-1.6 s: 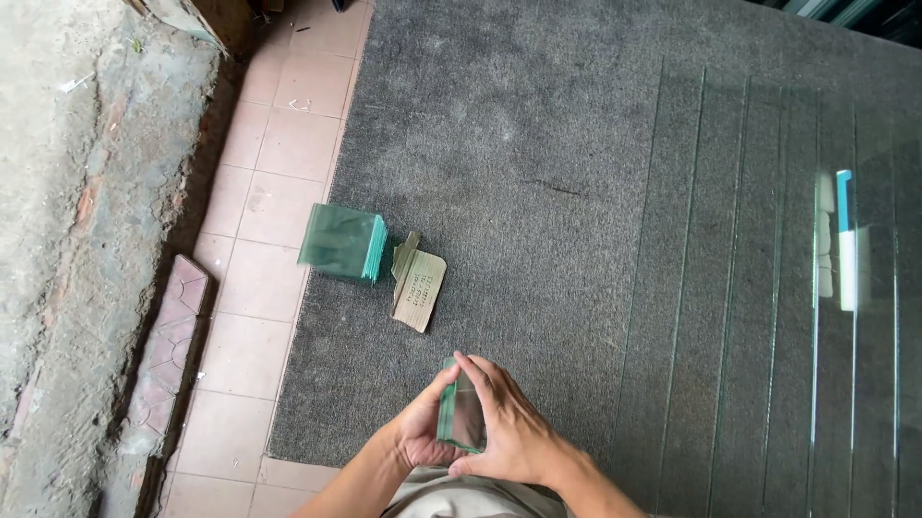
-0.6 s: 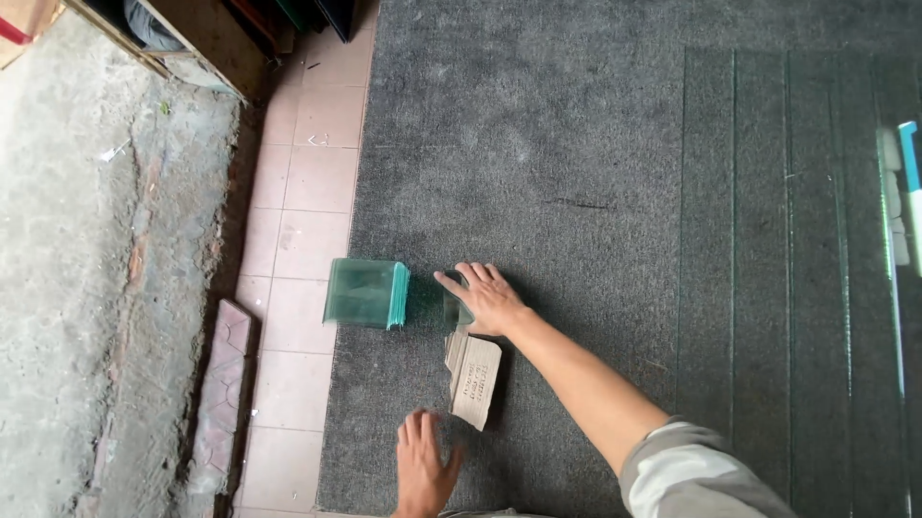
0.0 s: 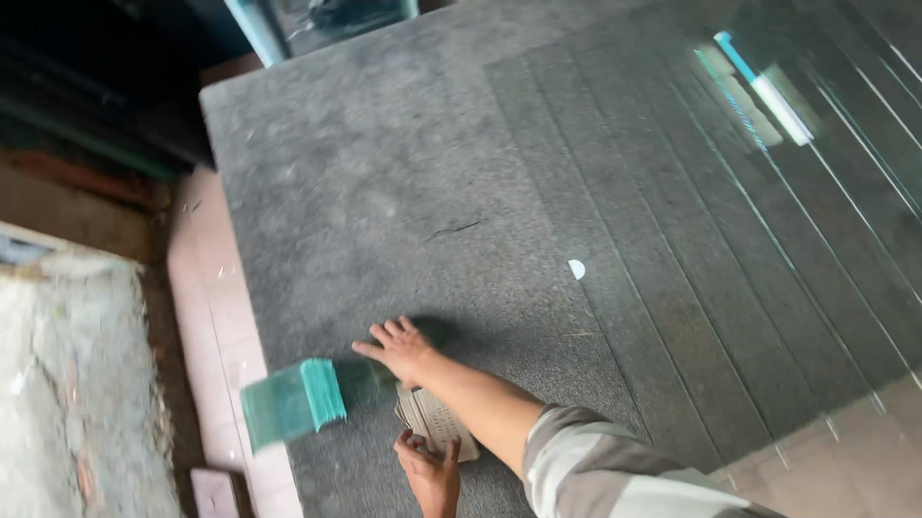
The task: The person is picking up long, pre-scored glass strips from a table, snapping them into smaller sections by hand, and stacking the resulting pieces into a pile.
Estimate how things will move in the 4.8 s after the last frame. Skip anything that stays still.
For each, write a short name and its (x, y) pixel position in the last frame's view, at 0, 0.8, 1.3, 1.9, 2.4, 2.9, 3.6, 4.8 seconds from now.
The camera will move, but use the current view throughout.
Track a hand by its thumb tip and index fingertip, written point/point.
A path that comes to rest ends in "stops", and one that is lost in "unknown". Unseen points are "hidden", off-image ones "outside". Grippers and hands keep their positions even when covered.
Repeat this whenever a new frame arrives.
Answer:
cardboard piece: (435, 422) (444, 407) (454, 412) (456, 401) (437, 397) (508, 461) hidden hidden
long glass strip: (594, 252) (594, 252) (594, 252) (594, 252) (594, 252) (594, 252) (584, 289) (555, 280)
left hand: (454, 443)/(415, 434) (449, 412)/(423, 433) (455, 422)/(413, 422) (470, 416)/(433, 445) (433, 442)/(428, 427) (497, 485)/(494, 496) (602, 492)/(596, 491) (649, 452)/(648, 386)
right hand: (407, 389)/(354, 343) (591, 433)/(595, 398) (701, 482)/(694, 477) outside/(702, 508) outside outside outside outside

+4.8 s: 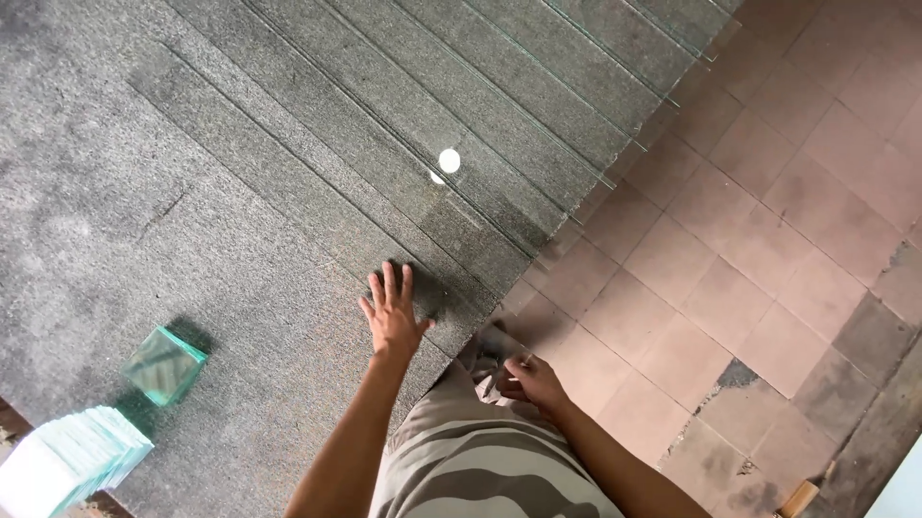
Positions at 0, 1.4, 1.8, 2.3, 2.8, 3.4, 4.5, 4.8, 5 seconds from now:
long glass strip: (310, 209) (337, 237) (351, 238) (358, 248) (377, 255) (377, 261) (383, 275) (397, 276) (403, 287)
left hand: (432, 322)/(406, 268) (401, 279)/(361, 223) (423, 303)/(382, 245) (432, 317)/(395, 259) (440, 345)/(439, 300) (359, 265)/(366, 246) (335, 235)/(299, 184) (360, 252)/(320, 203) (371, 265)/(330, 216)
right hand: (504, 361)/(504, 362) (497, 363)/(491, 365) (490, 351)/(486, 344) (508, 363)/(503, 364) (504, 370)/(500, 365) (515, 369)/(508, 371) (478, 359)/(477, 355) (479, 355)/(482, 356) (489, 350)/(499, 348)

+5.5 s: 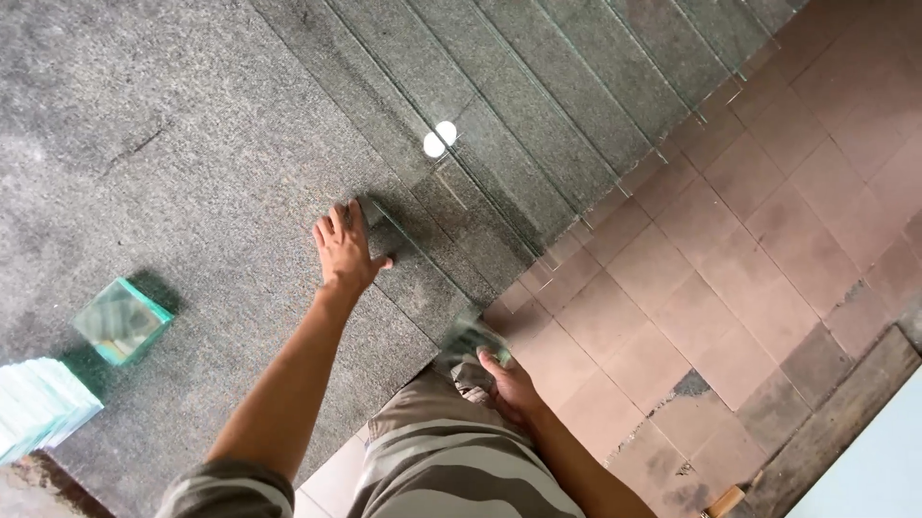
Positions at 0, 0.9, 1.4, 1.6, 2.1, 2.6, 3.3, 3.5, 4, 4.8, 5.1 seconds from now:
long glass strip: (406, 278) (432, 298) (441, 302) (431, 296) hidden hidden hidden hidden hidden hidden hidden
small stack of glass squares: (478, 350) (476, 341) (483, 348) (469, 351) (430, 309) (414, 328) (367, 311) (383, 306) (312, 353) (110, 322) (107, 335)
left hand: (389, 259)/(352, 201) (439, 314)/(412, 259) (416, 318)/(422, 271) (400, 311)/(398, 291) (417, 310)/(402, 314) (387, 316)/(378, 320) (418, 334)/(354, 279) (439, 338)/(366, 282) (358, 368)/(302, 308) (172, 345)/(112, 274) (205, 334)/(119, 268)
right hand: (475, 352)/(477, 352) (479, 338)/(483, 330) (488, 344)/(494, 335) (468, 343)/(490, 323) (436, 294)/(449, 257) (420, 322)/(422, 287) (382, 320)/(387, 287) (404, 307)/(408, 280) (328, 358)/(331, 350) (445, 362)/(441, 363) (519, 299)/(522, 319)

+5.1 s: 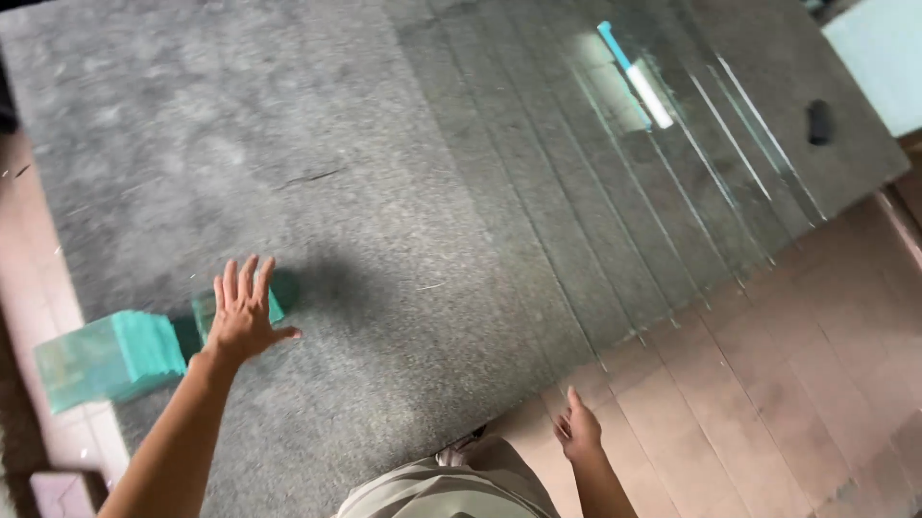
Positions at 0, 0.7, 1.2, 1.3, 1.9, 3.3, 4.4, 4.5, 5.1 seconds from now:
long glass strip: (483, 194) (464, 223) (414, 208) (410, 207) (401, 219) (409, 242) (421, 270) (413, 264) (418, 275)
small stack of glass squares: hidden hidden hidden hidden hidden (512, 443) (510, 457) (508, 439) (506, 421)
left hand: (302, 338)/(271, 261) (477, 334)/(488, 299) (476, 304)/(474, 277) (463, 299)/(458, 271) (471, 338)/(464, 277) (493, 391)/(485, 334) (502, 461)/(505, 386) (482, 397)/(489, 350) (465, 369)/(460, 300)
right hand: (571, 390)/(570, 408) (588, 481)/(585, 487) (565, 433)/(566, 434) (548, 431)/(548, 434) (532, 430)/(532, 433) (524, 444)/(519, 443) (521, 458)/(519, 448) (513, 447)/(514, 442) (505, 420)/(507, 422)

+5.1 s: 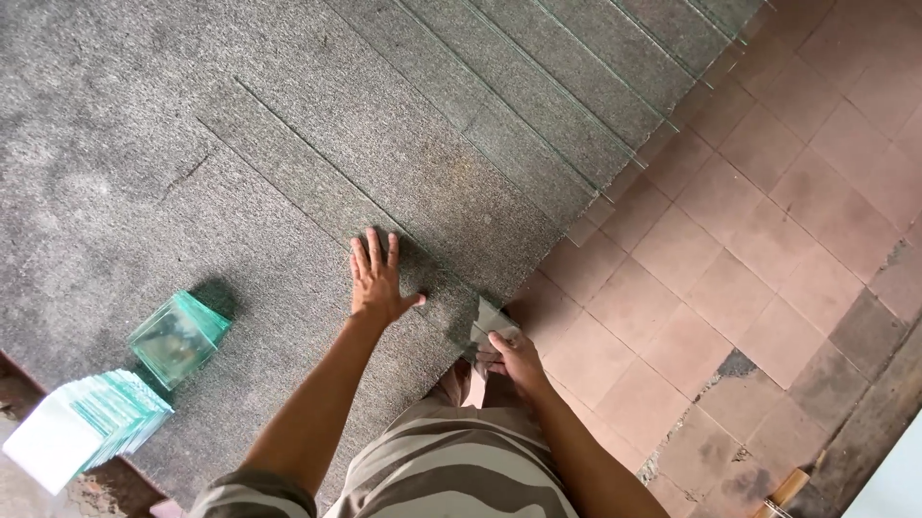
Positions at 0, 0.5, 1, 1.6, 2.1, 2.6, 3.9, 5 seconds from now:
long glass strip: (353, 223) (368, 235) (372, 239) (375, 246) (390, 266) (408, 284) (436, 301) (449, 312)
small stack of glass squares: (491, 331) (500, 351) (494, 349) (480, 335) (488, 352) (492, 350) (495, 353) (493, 343)
left hand: (426, 301)/(391, 235) (456, 326)/(429, 277) (452, 353)/(450, 304) (324, 190)/(285, 151) (349, 221)/(304, 178) (383, 252)/(335, 211) (441, 302)/(391, 260) (422, 327)/(424, 284)
right hand: (486, 332)/(495, 330) (514, 352)/(515, 344) (507, 350)/(519, 347) (471, 345)/(480, 341) (486, 345)/(494, 344) (502, 348)/(505, 346) (510, 353)/(513, 346) (505, 338)/(515, 338)

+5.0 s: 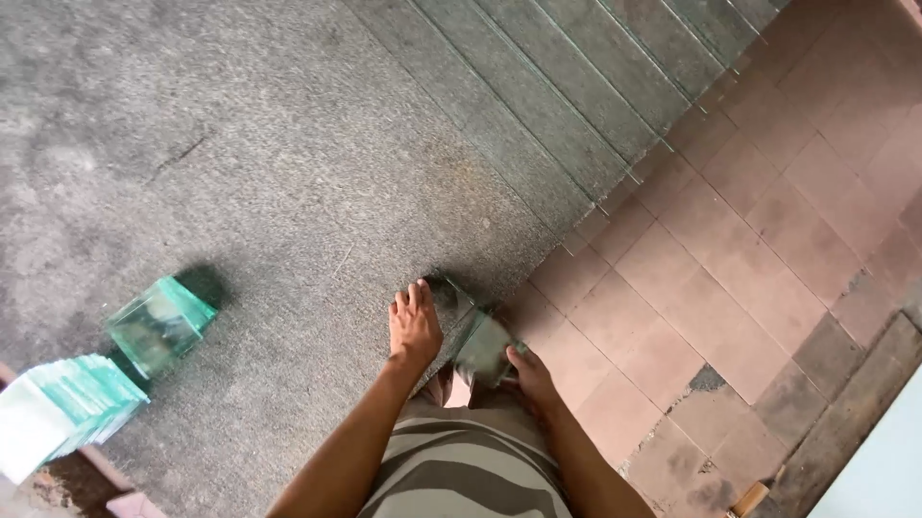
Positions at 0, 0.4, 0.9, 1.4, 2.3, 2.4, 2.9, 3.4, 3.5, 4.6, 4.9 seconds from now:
small stack of glass squares: (486, 347) (446, 321) (430, 314) (414, 308) (441, 297) (438, 294) (250, 354) (143, 329) (144, 329) (169, 315) (169, 315)
left hand: (416, 327)/(419, 284) (418, 329)/(417, 332) (424, 317)/(424, 320) (421, 324)/(417, 299) (463, 330)/(418, 269) (452, 325)/(419, 267) (287, 375)/(231, 319) (207, 357)/(148, 286) (211, 361)/(150, 277) (465, 336)/(460, 289) (528, 244)/(522, 200)
right hand: (499, 342)/(507, 343) (453, 298)/(464, 284) (444, 304)/(452, 277) (434, 308)/(437, 280) (452, 302)/(459, 280) (453, 306)/(461, 294) (356, 380)/(352, 340) (441, 358)/(433, 341) (446, 362)/(439, 344) (581, 220)/(582, 236) (579, 253)/(586, 272)

